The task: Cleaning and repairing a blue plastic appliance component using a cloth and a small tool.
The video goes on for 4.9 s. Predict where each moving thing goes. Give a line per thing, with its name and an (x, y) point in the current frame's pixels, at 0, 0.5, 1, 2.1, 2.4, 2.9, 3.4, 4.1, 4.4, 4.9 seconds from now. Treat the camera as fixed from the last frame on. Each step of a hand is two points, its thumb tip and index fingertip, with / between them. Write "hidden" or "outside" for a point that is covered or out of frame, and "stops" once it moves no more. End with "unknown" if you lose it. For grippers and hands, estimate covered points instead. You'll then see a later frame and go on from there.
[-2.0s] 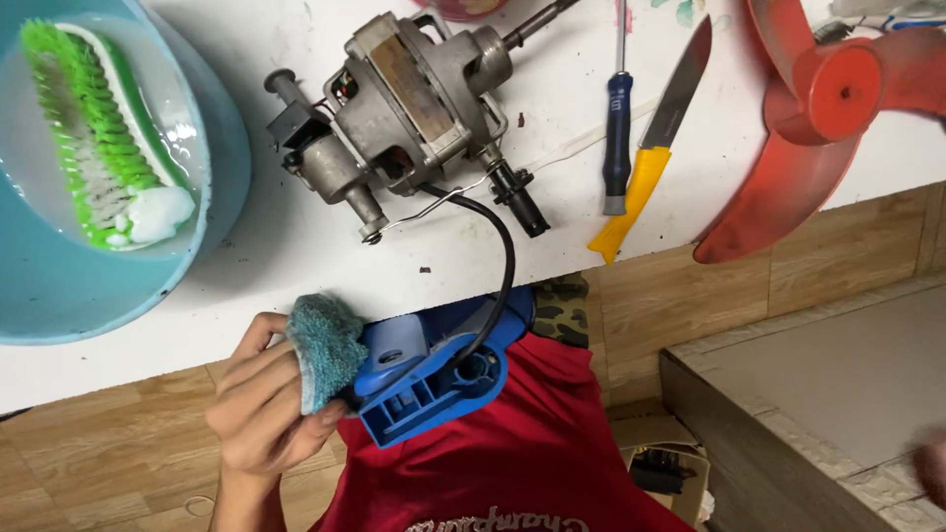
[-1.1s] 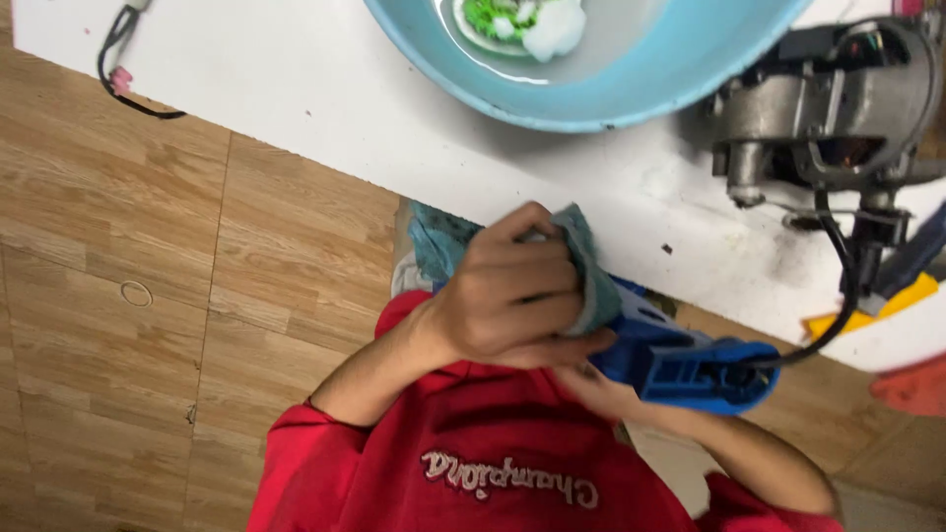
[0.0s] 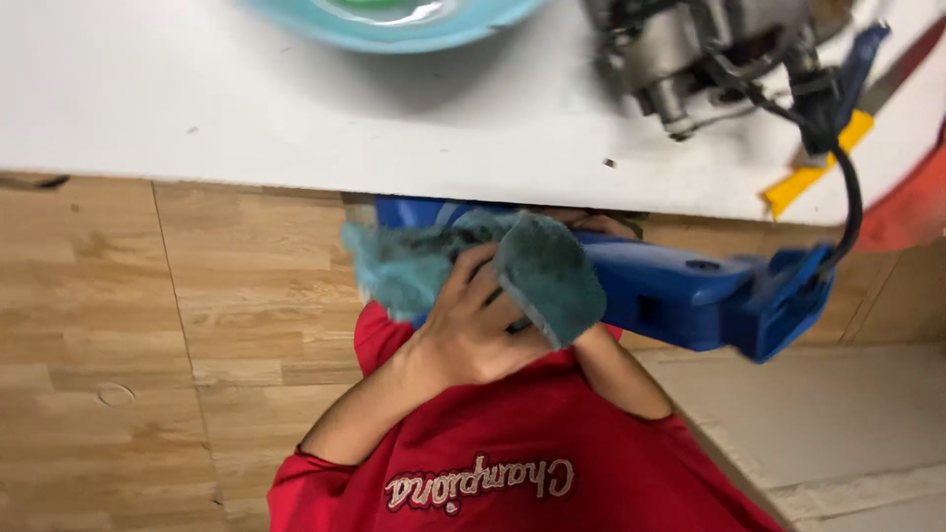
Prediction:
blue plastic fan stand: (613, 281) (543, 287) (566, 287) (604, 330) (590, 331) (582, 329) (605, 316) (577, 313) (540, 331) (528, 342)
teal cleaning cloth: (495, 266) (560, 309) (564, 314) (561, 413) (567, 418) outside outside stops
metal fan motor: (709, 44) (709, 44) (709, 44) (709, 44) (709, 44) (709, 44) (709, 44) (709, 44) outside outside
left hand: (568, 331)/(540, 334) (593, 367)/(583, 353) (582, 365)/(562, 353) (538, 500)/(533, 416) (519, 446)/(562, 422) outside outside (634, 358)/(627, 228) (572, 350)/(533, 211) (570, 375)/(529, 287)
right hand: (560, 351)/(545, 326) (526, 368)/(522, 317) (542, 344)/(525, 274) (602, 374)/(569, 287) (599, 373)/(575, 284) (600, 363)/(574, 279) (603, 366)/(571, 282) (565, 355)/(553, 269) (541, 380)/(525, 275) outside/(911, 439)

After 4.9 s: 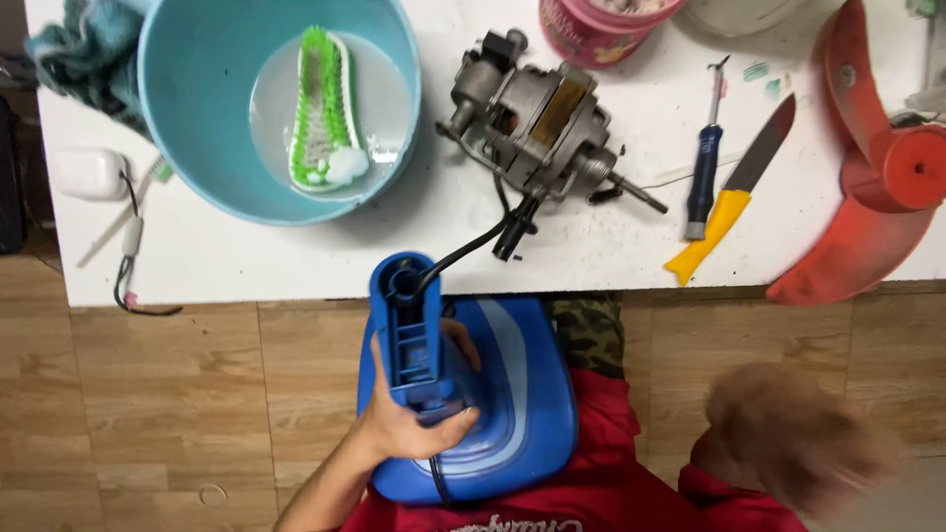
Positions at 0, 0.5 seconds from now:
left hand: (477, 413)/(445, 346) (490, 413)/(414, 298)
right hand: (826, 485)/(780, 462) (710, 330)/(696, 308)

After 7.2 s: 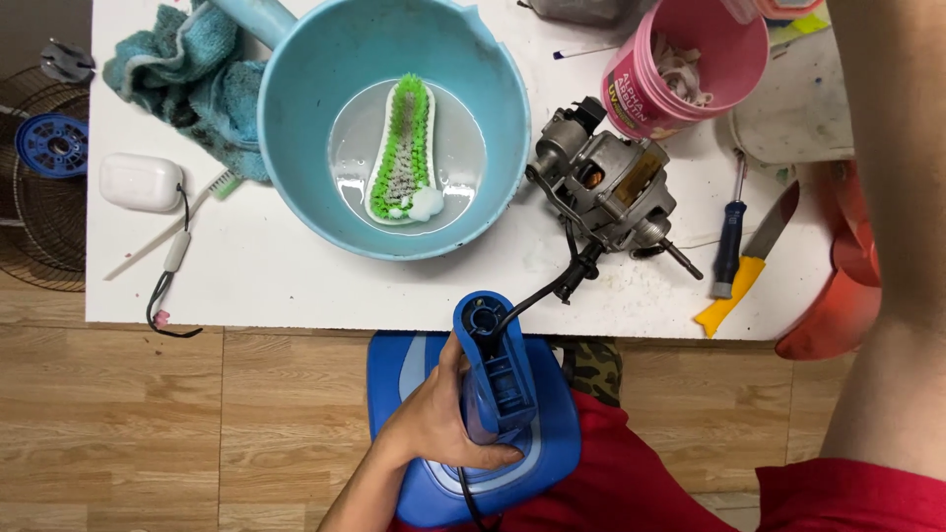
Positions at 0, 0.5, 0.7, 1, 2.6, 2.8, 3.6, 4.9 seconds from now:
blue plastic fan stand: (488, 414) (477, 405) (490, 423) (499, 408) (504, 417) (513, 414) (519, 423) (509, 443)
metal fan motor: (609, 185) (609, 185) (609, 185) (609, 185) (604, 196) (623, 203) (626, 214) (621, 226)
translucent plastic jug with red cap: (798, 103) (798, 103) (820, 191) (838, 263) hidden hidden hidden hidden
left hand: (511, 454)/(472, 318) (506, 450)/(467, 305) (513, 471)/(476, 338) (511, 457)/(511, 387) (530, 457)/(498, 355) (550, 464)/(499, 329) (546, 436)/(467, 313) (530, 456)/(461, 326)

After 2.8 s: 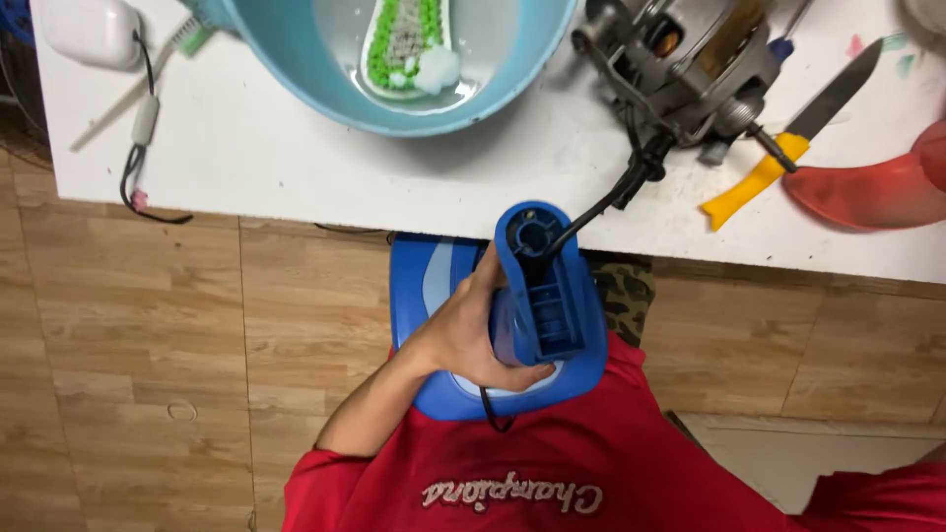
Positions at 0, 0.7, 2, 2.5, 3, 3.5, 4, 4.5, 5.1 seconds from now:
blue plastic fan stand: (517, 318) (522, 327) (508, 347) (504, 339) (491, 351) (481, 324) (484, 310) (484, 308) (490, 303)
metal fan motor: (695, 62) (699, 73) (689, 86) (689, 86) (698, 51) (681, 32) (685, 25) stops
thin metal pick tool: hidden hidden outside (635, 425) (542, 335) (481, 291) (481, 311) (487, 303) (503, 268)
left hand: (552, 373)/(511, 222) (551, 344)/(473, 198) (531, 363)/(466, 213) (521, 353)/(462, 205) (494, 327)/(497, 260) (485, 290)/(426, 159) (498, 289)/(418, 158) (497, 302)/(421, 162) (508, 293)/(424, 166)

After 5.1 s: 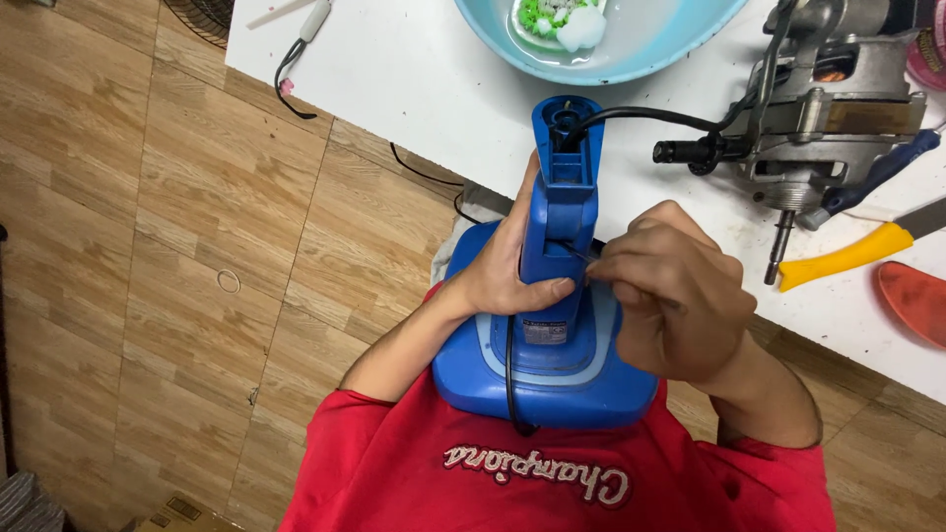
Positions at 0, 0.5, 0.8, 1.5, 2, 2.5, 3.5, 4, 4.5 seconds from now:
thin metal pick tool: (585, 262) (601, 287) (603, 290) (608, 298) (587, 288) (607, 307) (604, 302) (595, 293) (591, 287)
left hand: (569, 285)/(535, 152) (570, 283)/(535, 151) (577, 270)/(535, 149) (582, 285)/(541, 156) (583, 288)/(542, 154) (582, 299)/(546, 161) (574, 309)/(538, 174) (570, 307)/(540, 170) (570, 291)/(557, 157)
right hand: (621, 286)/(597, 274) (613, 344)/(610, 314) (522, 296)/(547, 313) (626, 357)/(621, 319) (601, 323)/(596, 319) (647, 337)/(617, 328) (638, 321)/(626, 333) (625, 346)/(600, 321) (615, 314)/(598, 304)

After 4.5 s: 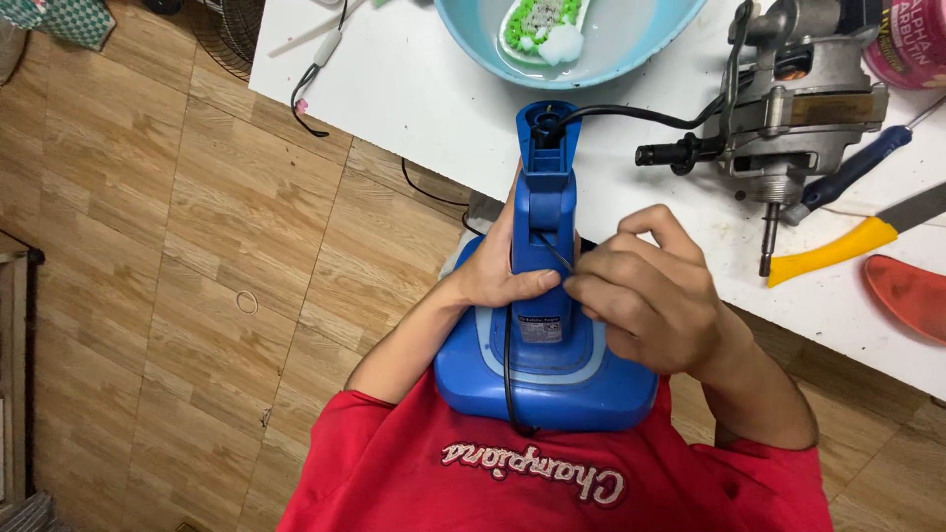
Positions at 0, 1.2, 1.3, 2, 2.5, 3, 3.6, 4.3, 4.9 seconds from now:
thin metal pick tool: (566, 266) (570, 252) (567, 250) (661, 245) (643, 265) (581, 272) (568, 255) (571, 252) (554, 262)
left hand: (556, 280)/(543, 158) (563, 274)/(534, 149) (563, 275)/(533, 150) (567, 275)/(531, 150) (556, 291)/(543, 238) (492, 257)/(503, 243) (456, 200)/(481, 218) (559, 289)/(530, 177) (558, 290)/(530, 182)
right hand: (589, 290)/(573, 282) (599, 270)/(579, 272) (601, 266)/(581, 270) (714, 240)/(674, 241) (694, 253)/(661, 258) (656, 290)/(622, 287) (583, 283)/(577, 294) (576, 279)/(580, 286) (563, 274)/(564, 285)

